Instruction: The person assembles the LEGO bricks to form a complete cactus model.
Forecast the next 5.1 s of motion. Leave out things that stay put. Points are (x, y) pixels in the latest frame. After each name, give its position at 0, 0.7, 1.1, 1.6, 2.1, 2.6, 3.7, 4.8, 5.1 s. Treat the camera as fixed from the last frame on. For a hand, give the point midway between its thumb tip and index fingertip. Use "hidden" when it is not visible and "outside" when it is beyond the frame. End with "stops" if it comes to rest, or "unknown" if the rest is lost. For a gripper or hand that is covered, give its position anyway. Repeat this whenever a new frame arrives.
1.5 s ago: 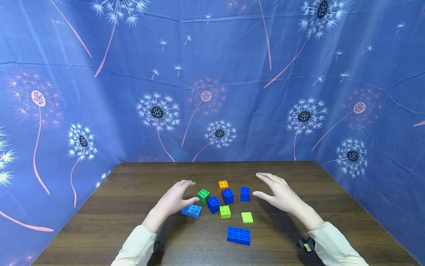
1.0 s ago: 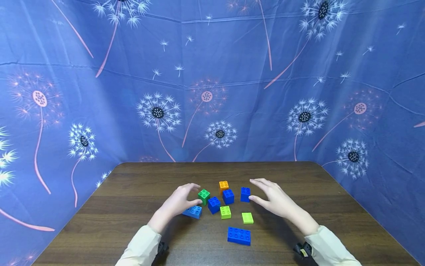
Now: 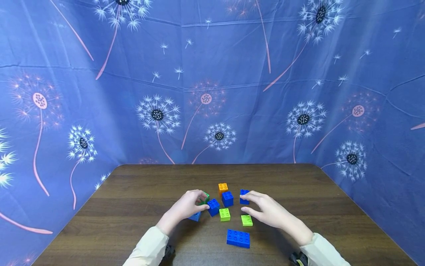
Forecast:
small dark blue square brick: (213, 207) (213, 207) (213, 206) (211, 207) (210, 206) (210, 209) (217, 218) (222, 221) (222, 221)
long dark blue brick: (238, 239) (238, 239) (238, 239) (238, 238) (239, 234) (239, 232) (242, 217) (237, 212) (235, 212)
left hand: (212, 204) (213, 205) (215, 207) (212, 206) (213, 207) (213, 210) (219, 219) (224, 222) (223, 222)
right hand: (245, 204) (240, 219) (238, 229) (242, 241) (243, 240) (243, 236) (244, 220) (240, 216) (237, 215)

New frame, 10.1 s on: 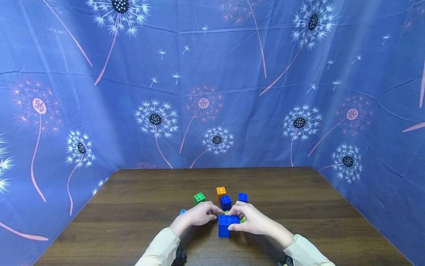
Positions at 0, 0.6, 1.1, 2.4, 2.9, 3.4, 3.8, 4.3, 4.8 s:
small dark blue square brick: (224, 232) (224, 232) (223, 232) (222, 228) (222, 228) (222, 226) stops
long dark blue brick: (229, 222) (229, 222) (228, 222) (228, 217) stops
lime green square brick: (226, 214) (216, 217) (215, 217) (211, 211) (210, 210) (208, 207) (210, 205) (212, 205) (216, 205)
left hand: (224, 218) (219, 219) (219, 220) (215, 214) (214, 212) (213, 208) (214, 206) (216, 206) (220, 207)
right hand: (232, 225) (231, 225) (231, 225) (229, 220) (229, 220) (229, 218) stops

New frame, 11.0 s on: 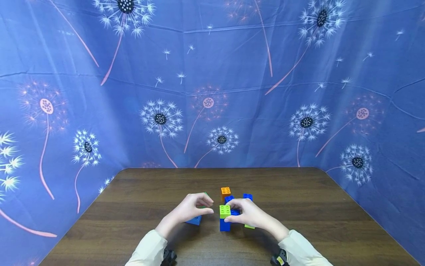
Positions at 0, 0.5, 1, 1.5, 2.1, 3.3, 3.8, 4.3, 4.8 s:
long light blue brick: (195, 221) (195, 221) (195, 221) (192, 215) (196, 217) (203, 213) (203, 209) (205, 206) (214, 203)
left hand: (216, 209) (205, 211) (200, 215) (198, 220) (199, 219) (202, 213) (203, 210) (206, 206) (213, 205)

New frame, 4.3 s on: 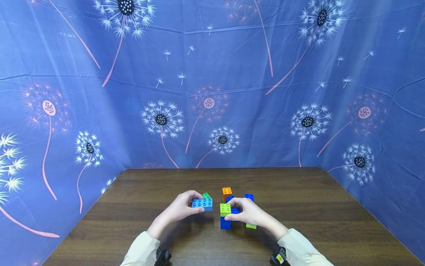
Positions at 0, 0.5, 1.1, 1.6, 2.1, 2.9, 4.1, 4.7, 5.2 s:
long light blue brick: (203, 204) (209, 203) (215, 203) (219, 204) stops
left hand: (207, 206) (214, 205) (221, 205) (224, 205) stops

